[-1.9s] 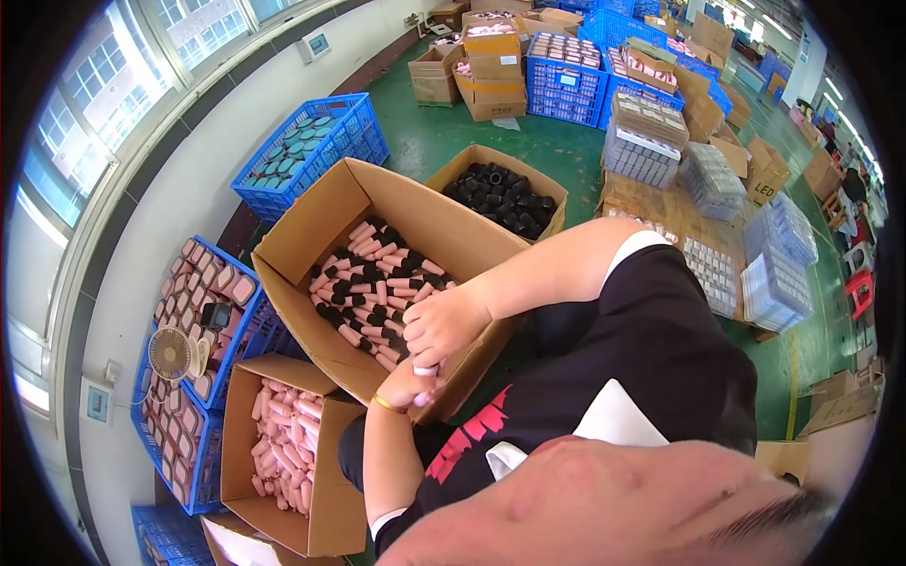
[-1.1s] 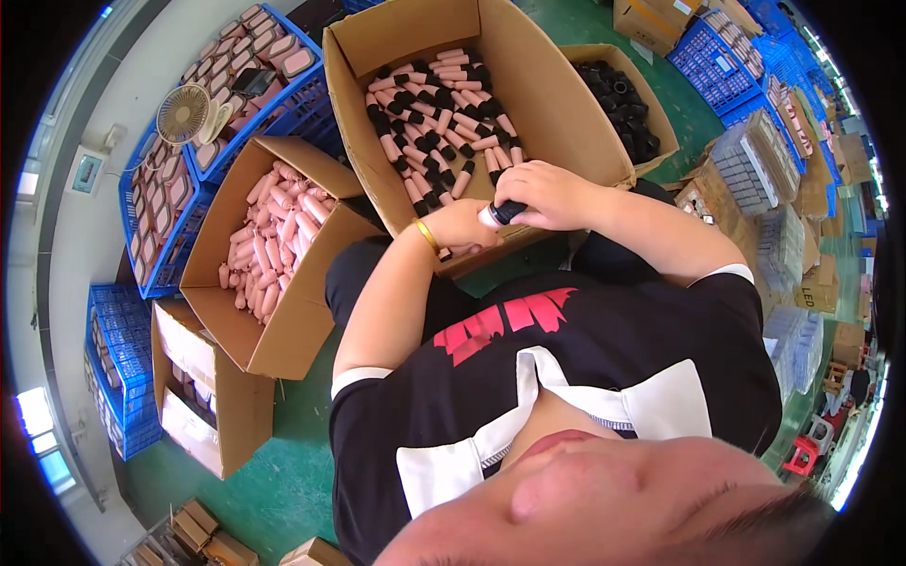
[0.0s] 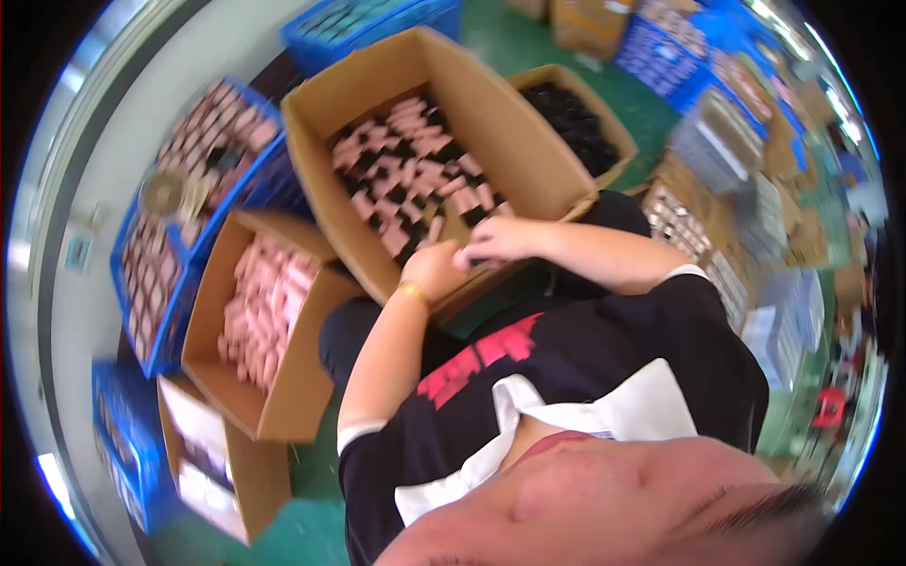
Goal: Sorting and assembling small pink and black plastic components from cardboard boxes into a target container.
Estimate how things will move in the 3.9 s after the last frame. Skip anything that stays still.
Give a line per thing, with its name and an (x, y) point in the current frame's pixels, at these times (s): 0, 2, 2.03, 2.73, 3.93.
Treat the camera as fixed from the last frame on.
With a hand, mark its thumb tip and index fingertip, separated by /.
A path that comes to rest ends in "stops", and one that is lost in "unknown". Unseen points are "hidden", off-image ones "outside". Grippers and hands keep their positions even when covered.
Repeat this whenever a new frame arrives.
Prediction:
black plastic cap: (480, 256) (506, 232) (502, 230) hidden hidden
left hand: (467, 259)/(458, 255) (298, 225)/(311, 213) (302, 220)/(314, 207) (350, 213)/(347, 204) (460, 298)/(439, 295)
right hand: (467, 254)/(475, 257) (487, 246)/(491, 230) (488, 241)/(493, 226) (528, 191)/(523, 176) (514, 228)/(519, 217)

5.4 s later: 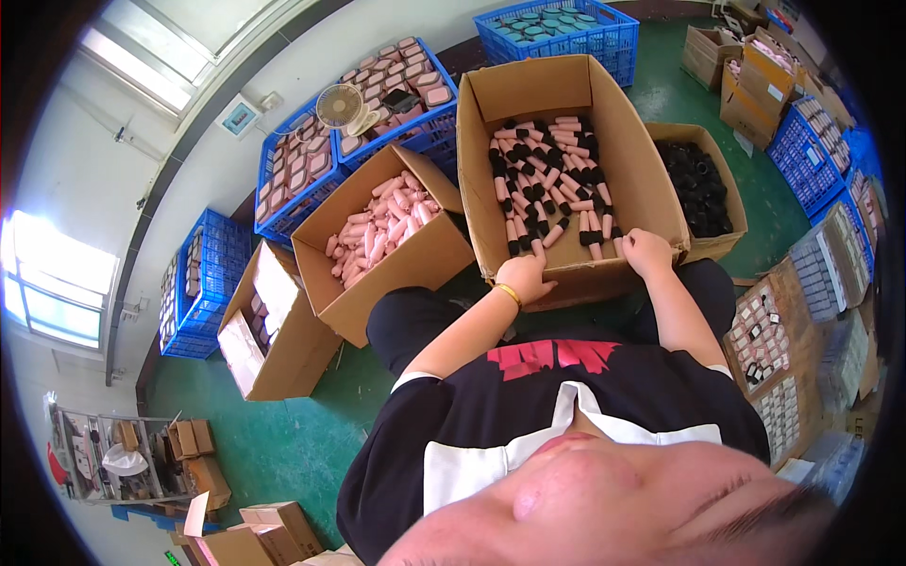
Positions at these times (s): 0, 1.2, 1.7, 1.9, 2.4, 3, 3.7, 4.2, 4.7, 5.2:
large cardboard box of capped bottles: (562, 181) (561, 175) (567, 181) (567, 183) (568, 199) (563, 192) (574, 186) (578, 185) (568, 183) (566, 176)
left hand: (552, 284)/(536, 272) (552, 284)/(538, 270) (551, 285)/(536, 275) (555, 282)/(538, 274) (517, 289)/(513, 288) (472, 264)/(457, 239) (485, 252)/(484, 234) (488, 251)/(463, 220) (473, 204)/(458, 202) (474, 166)/(461, 177)
right hand: (627, 238)/(631, 242) (623, 236)/(630, 242) (621, 242)/(629, 249) (618, 250)/(627, 256) (599, 296)/(615, 307) (608, 270)/(615, 272) (633, 246)/(636, 250) (630, 251)/(634, 251) (658, 160)/(669, 155) (653, 151)/(655, 152)

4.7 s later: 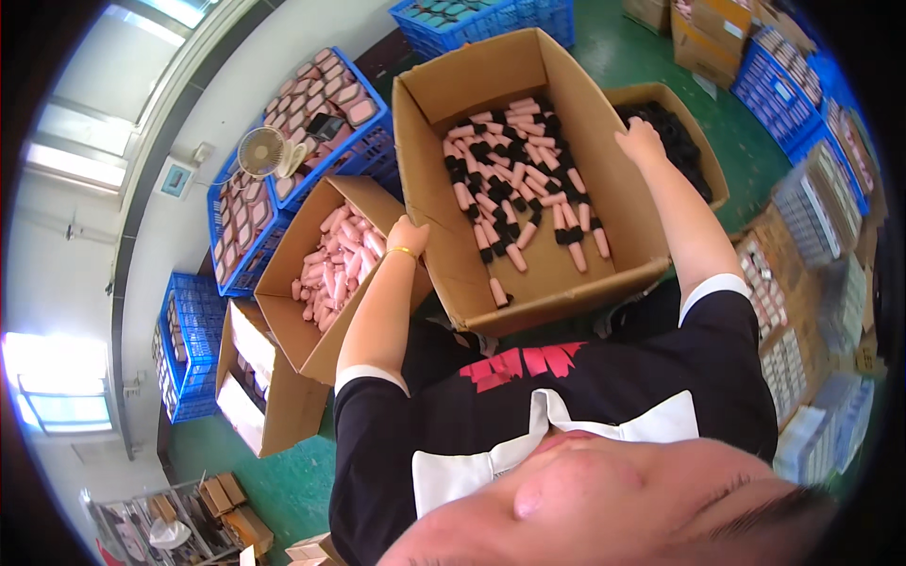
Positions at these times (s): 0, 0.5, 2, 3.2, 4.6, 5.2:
large cardboard box of capped bottles: (524, 184) (522, 176) (504, 136) (507, 140) (511, 147) (499, 129)
left hand: (426, 225)/(410, 223) (420, 179)/(409, 193) (381, 202)/(374, 198) (438, 235)/(431, 222) (452, 305)/(444, 292) (446, 258)/(441, 249)
right hand: (621, 135)/(633, 126) (614, 123)/(616, 122) (660, 133)/(669, 135) (630, 172)/(635, 159) (636, 277)/(640, 272) (624, 218)/(633, 209)

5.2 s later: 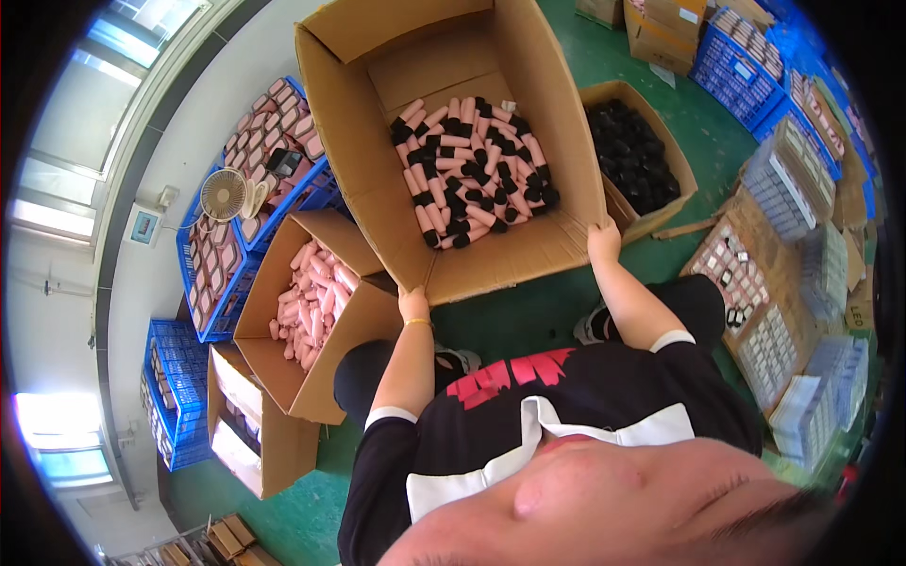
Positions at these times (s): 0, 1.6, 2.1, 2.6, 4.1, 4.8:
large cardboard box of capped bottles: (456, 149) (452, 125) stops
left hand: (418, 285)/(411, 276) (375, 274)/(368, 263) (328, 314)/(316, 302) (360, 313)/(351, 304) (397, 263)/(393, 257) (389, 270)/(385, 263)
right hand: (592, 222)/(600, 211) (609, 204)/(613, 184) (564, 194)/(558, 189) (486, 205)/(478, 204) (503, 185)/(494, 182) (561, 208)/(552, 203)

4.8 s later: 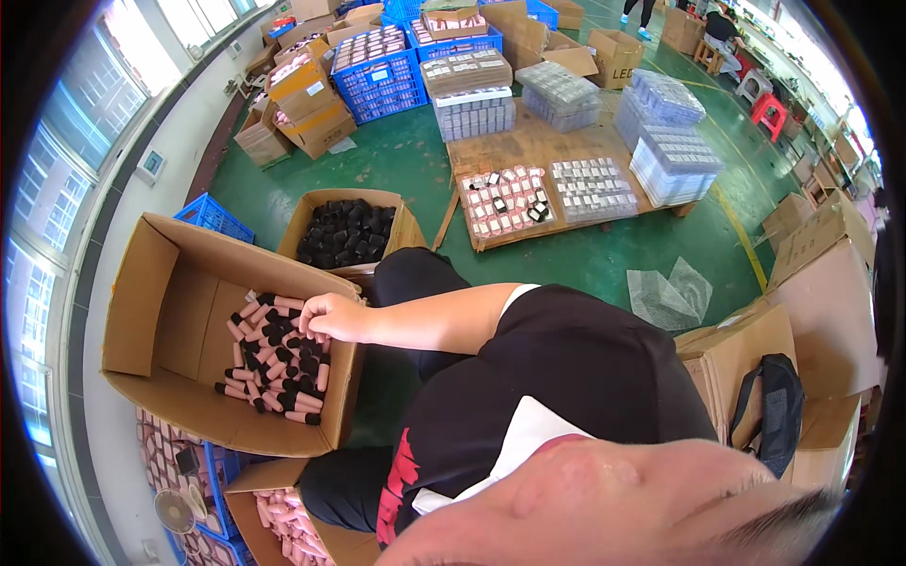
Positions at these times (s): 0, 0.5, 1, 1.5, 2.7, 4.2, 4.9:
small pink bottle: hidden hidden hidden hidden (326, 380) (309, 388) (312, 390)
left hand: (315, 471)/(311, 469) (317, 564)/(311, 563) (298, 417)/(291, 411) (349, 387)/(350, 384) (333, 384)/(320, 380) (312, 394)/(304, 388) (314, 396)/(306, 388)
right hand: (311, 330)/(304, 333) (357, 268)/(350, 269) (323, 370)/(317, 360) (323, 353)/(318, 354) (303, 362)/(316, 353) (301, 366)/(311, 365) (298, 373)/(316, 374)

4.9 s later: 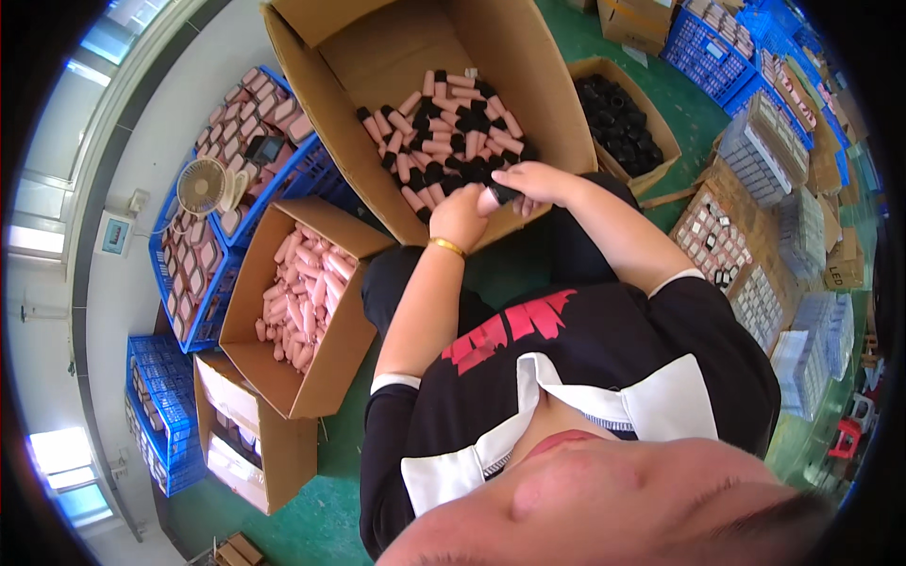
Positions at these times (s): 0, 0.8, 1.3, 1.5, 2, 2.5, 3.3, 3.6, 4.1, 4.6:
small pink bottle: (484, 204) (280, 246) hidden hidden hidden hidden hidden hidden hidden hidden
small pink bottle: hidden hidden hidden hidden hidden hidden (482, 176) (492, 194) (489, 181) (493, 181)
left hand: (481, 210)/(479, 196) (282, 248)/(280, 242) (242, 305)/(296, 260) (239, 322)/(305, 257) (341, 147)/(387, 119) (395, 131)/(420, 129) (483, 186)/(474, 170) (501, 202)/(499, 189) (491, 188)/(484, 177) (491, 190)/(486, 178)
right hand: (495, 181)/(503, 196) (633, 88)/(619, 92) (609, 131)/(580, 129) (600, 150)/(570, 151) (497, 171)/(501, 174) (450, 175)/(459, 173) (481, 151)/(490, 161) (502, 179)/(502, 168) (503, 168)/(500, 157) (506, 163)/(510, 164)

